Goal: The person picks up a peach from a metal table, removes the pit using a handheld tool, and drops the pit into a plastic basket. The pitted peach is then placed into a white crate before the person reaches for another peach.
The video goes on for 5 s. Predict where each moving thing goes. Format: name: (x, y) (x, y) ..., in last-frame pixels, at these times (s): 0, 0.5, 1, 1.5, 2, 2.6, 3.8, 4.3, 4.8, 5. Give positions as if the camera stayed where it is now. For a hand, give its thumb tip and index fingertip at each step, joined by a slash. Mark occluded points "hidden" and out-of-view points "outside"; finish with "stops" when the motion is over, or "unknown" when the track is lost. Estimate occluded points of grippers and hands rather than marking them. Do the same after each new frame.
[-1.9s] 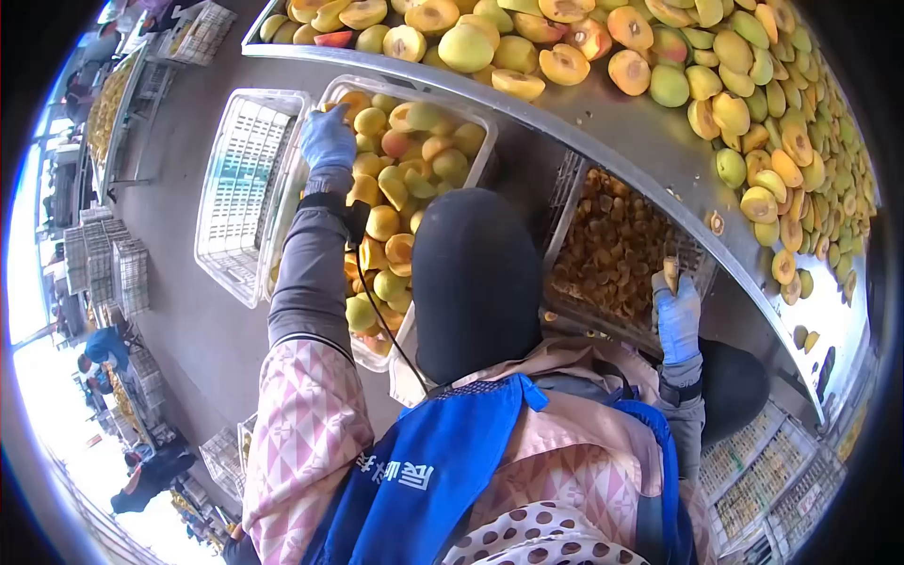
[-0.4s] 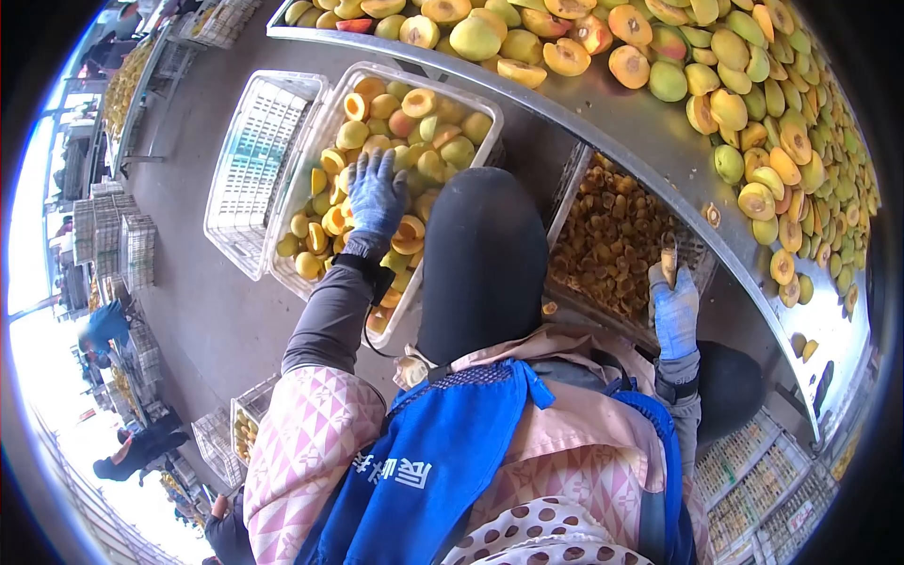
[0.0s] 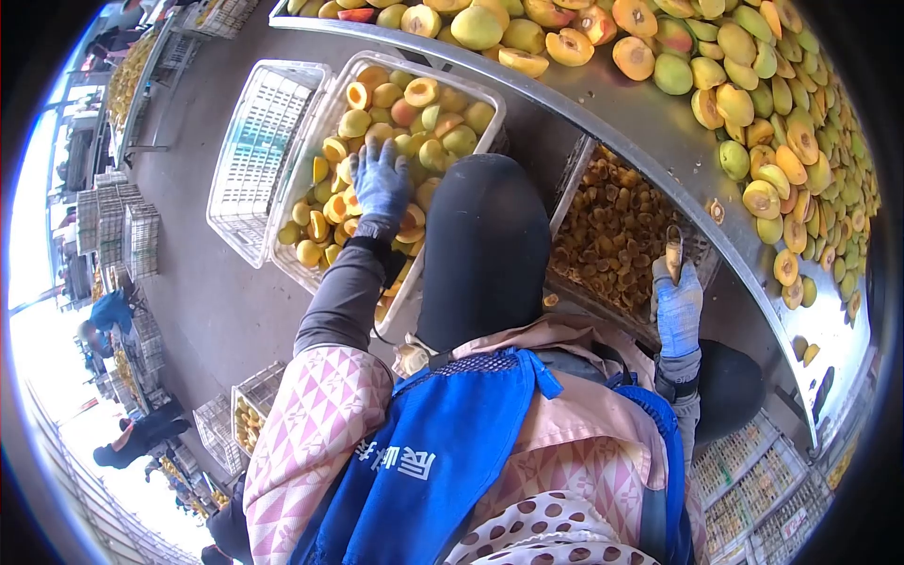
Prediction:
wooden-handled pitting tool: (674, 254) (687, 276) (697, 284) (725, 330) (751, 320) (792, 306) (811, 379) (790, 340) (752, 342) (739, 321)
yellow peach half: (763, 199) (763, 199) (763, 199) (763, 199) (763, 203) (735, 226) (744, 240) (774, 283) (717, 277) (728, 298)
left hand: (402, 159)/(389, 140) (390, 152)/(385, 141) (345, 124)/(355, 112) (679, 80)/(667, 67) (769, 221)/(786, 182) (747, 233)/(742, 219) (761, 267)/(743, 228) (781, 321)/(794, 284) (754, 284)/(752, 272) (764, 304)/(764, 285)
right hand: (658, 263)/(666, 265) (671, 284)/(675, 288) (682, 303)/(686, 294) (715, 358)/(722, 341) (741, 347)/(747, 328) (789, 304)/(790, 304) (810, 376)/(800, 368) (785, 345)/(783, 325) (746, 359)/(742, 330) (725, 342)/(727, 328)

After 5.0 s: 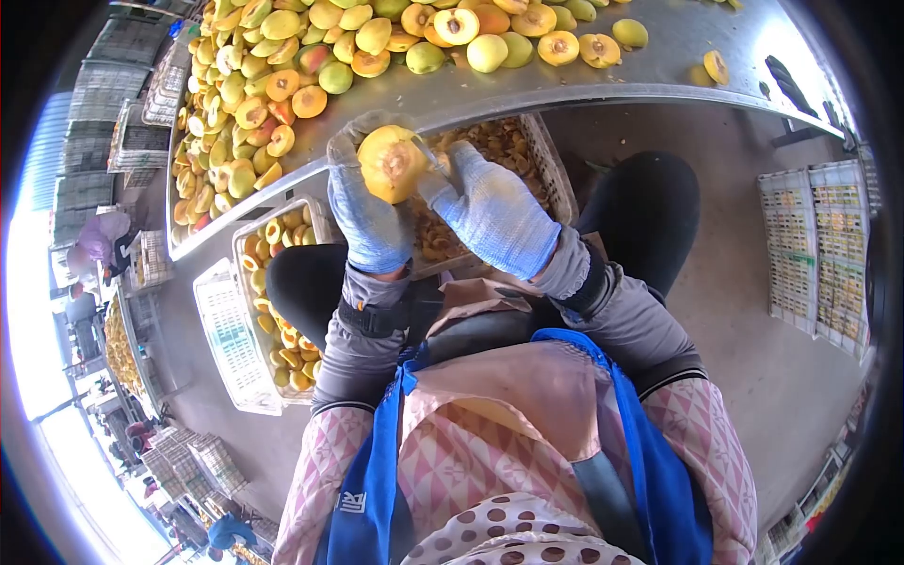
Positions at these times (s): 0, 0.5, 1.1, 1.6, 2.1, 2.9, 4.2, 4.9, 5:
wooden-handled pitting tool: (431, 155) (432, 166) (424, 184) (425, 184) (426, 193) (436, 198) (427, 193) (439, 215) (438, 209)
yellow peach half: (391, 162) (412, 156) (411, 167) (412, 166) (413, 169) (420, 175) (396, 184) (266, 359) (283, 355)
peach pit: hidden hidden hidden hidden hidden hidden (409, 186) (419, 206) (419, 197)
left hand: (341, 147)/(375, 124) (392, 144)/(397, 122) (365, 142)/(412, 137) (368, 143)/(409, 136) (381, 141)/(412, 140) (394, 143)/(421, 144) (355, 166)/(390, 153) (228, 347)/(233, 343) (229, 342)/(230, 338)
right hand: (424, 185)/(447, 168) (421, 201)/(437, 181) (419, 224)/(428, 193) (416, 226)/(407, 195) (426, 232)/(412, 213) (425, 226)/(434, 240) (430, 212)/(430, 203) (436, 239)/(449, 209) (434, 229)/(448, 201)

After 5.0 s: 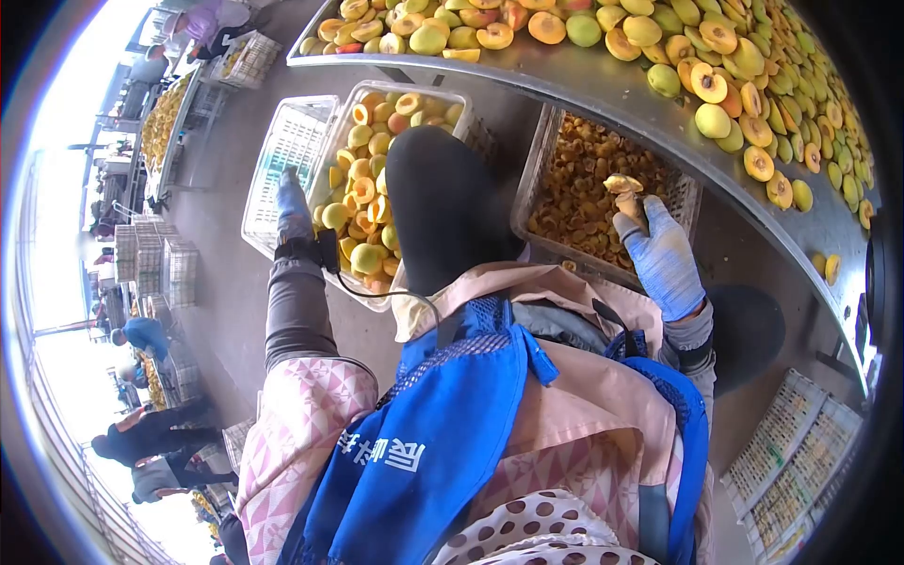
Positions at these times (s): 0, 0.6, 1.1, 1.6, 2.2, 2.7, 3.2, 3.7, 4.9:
wooden-handled pitting tool: (629, 205) (652, 219) (648, 215) (632, 208) (619, 184) (697, 196) (734, 197) (699, 176) (650, 180)
orange peach half: (709, 83) (709, 83) (709, 83) (709, 83) (709, 83) (709, 83) (704, 86) (665, 163) (655, 163)
peach pit: (621, 184) (645, 194) (626, 148) hidden hidden hidden hidden hidden hidden
left hand: (292, 171)/(294, 168) (648, 198)/(648, 184) (637, 168)/(637, 162) (321, 154)/(324, 153) (335, 143)/(330, 132) (680, 59)/(685, 35) (706, 98)/(708, 73) (678, 118)/(682, 129) (656, 121)/(658, 138)
right hand: (619, 218)/(635, 204) (640, 229)/(649, 207) (652, 251)/(653, 235) (629, 223)/(644, 210) (614, 198)/(631, 191) (691, 210)/(704, 206) (728, 207)/(737, 195) (684, 174)/(696, 166) (636, 209)/(660, 201)

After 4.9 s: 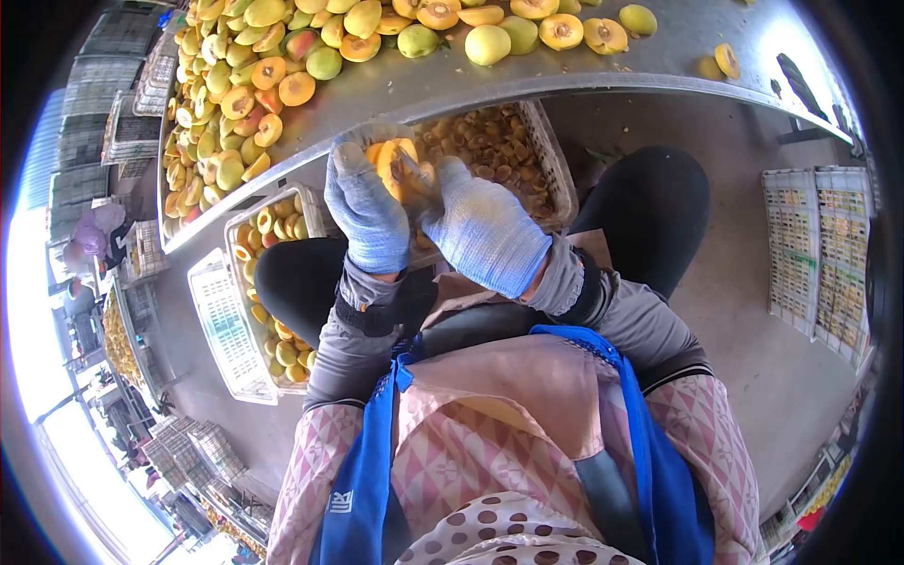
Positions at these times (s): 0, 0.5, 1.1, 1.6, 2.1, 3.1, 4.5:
wooden-handled pitting tool: (417, 175) (417, 182) (419, 191) (419, 197) (421, 197) (423, 204) (419, 218)
orange peach half: (395, 165) (402, 171) (403, 178) (404, 179) (408, 179) (415, 179) (417, 193)
left hand: (340, 148)/(389, 135) (354, 135)/(406, 143) (350, 134)/(402, 140) (360, 140)/(410, 146) (378, 135)/(415, 146) (384, 135)/(423, 153) (399, 153)/(425, 166)
right hand: (422, 213)/(443, 182) (429, 228)/(447, 189) (428, 232)/(443, 194) (425, 236)/(428, 202) (425, 241)/(421, 208) (431, 235)/(431, 213) (423, 254)/(424, 250)

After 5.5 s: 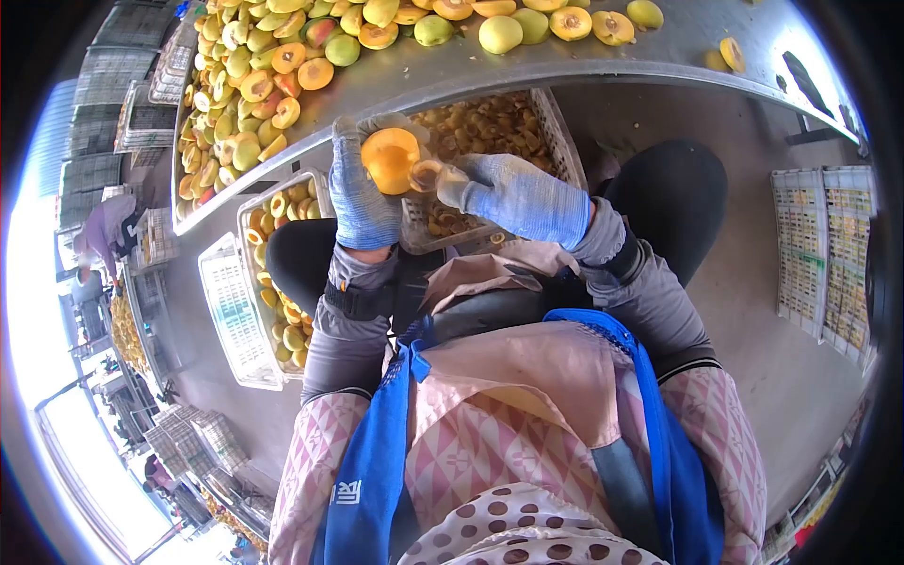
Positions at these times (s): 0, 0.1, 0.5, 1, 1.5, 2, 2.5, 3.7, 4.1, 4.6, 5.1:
wooden-handled pitting tool: (446, 175) (438, 167) (443, 166) (454, 147) (512, 110) (469, 110) (449, 128) (439, 158) (448, 163) (466, 168) (451, 190)
orange peach half: (390, 160) (389, 162) (291, 212) hidden hidden hidden hidden hidden hidden hidden hidden
pale yellow peach half: (500, 34) (500, 34) (500, 34) (500, 34) (490, 22) (433, 97) (430, 110) (421, 131) (436, 141) (423, 143) (238, 242)
left hand: (343, 127)/(399, 125) (340, 131)/(393, 127) (246, 204)/(270, 187) (288, 125)/(286, 108) (483, 18)/(494, 17) (399, 87)/(424, 59) (406, 98)/(421, 79) (401, 107)/(414, 99) (419, 113)/(438, 114) (376, 112)/(430, 109) (225, 227)/(224, 217)
right hand: (440, 193)/(452, 201) (434, 187)/(447, 183) (446, 189)/(467, 175) (459, 169)/(482, 156) (506, 133)/(524, 114) (463, 139)/(484, 124) (441, 169)/(457, 141) (433, 190)/(435, 167) (441, 184)/(451, 165) (462, 167)/(478, 209) (463, 206)/(482, 188)

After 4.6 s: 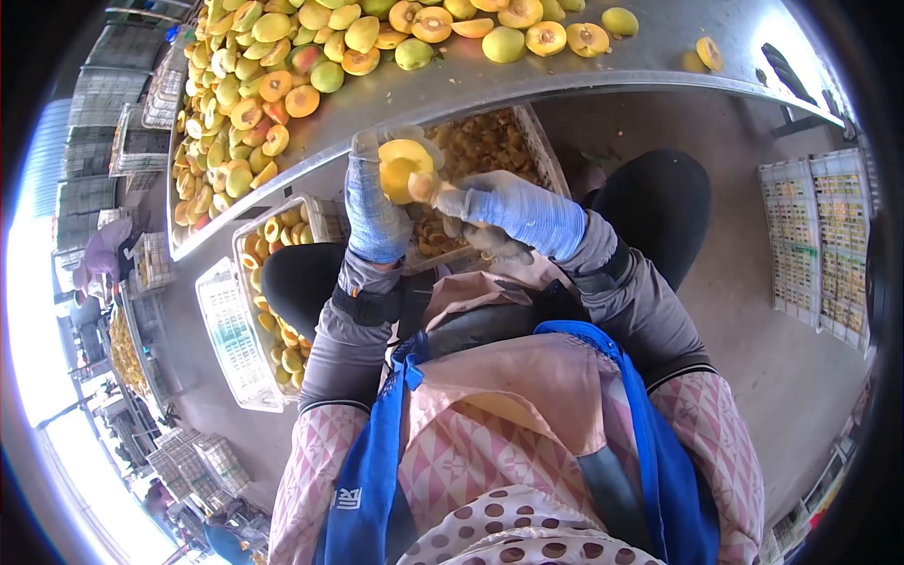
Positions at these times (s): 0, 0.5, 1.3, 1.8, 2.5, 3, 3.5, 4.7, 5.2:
wooden-handled pitting tool: (444, 194) (434, 214) (469, 143) (473, 119) (519, 73) (453, 99) (454, 115) (460, 103) (433, 124)
pale yellow peach half: (404, 169) (233, 268) hidden hidden hidden hidden hidden hidden hidden
orange peach half: (473, 27) (473, 27) (473, 23) (458, 51) (451, 86) (411, 131) (407, 136) (413, 122) (393, 129)
left hand: (358, 143)/(410, 136) (221, 254)/(220, 245) (465, 29)/outside (439, 66)/(450, 40) (434, 112)/(421, 54) (360, 119)/(403, 79) (398, 122)/(432, 102) (376, 114)/(408, 86) (342, 114)/(383, 95)
right hand: (439, 194)/(458, 232) (446, 229)/(464, 210) (481, 168)/(497, 145) (474, 148)/(490, 130) (475, 84)/(484, 100) (415, 128)/(447, 90) (418, 140)/(431, 113) (448, 122)/(464, 91) (420, 146)/(439, 133)

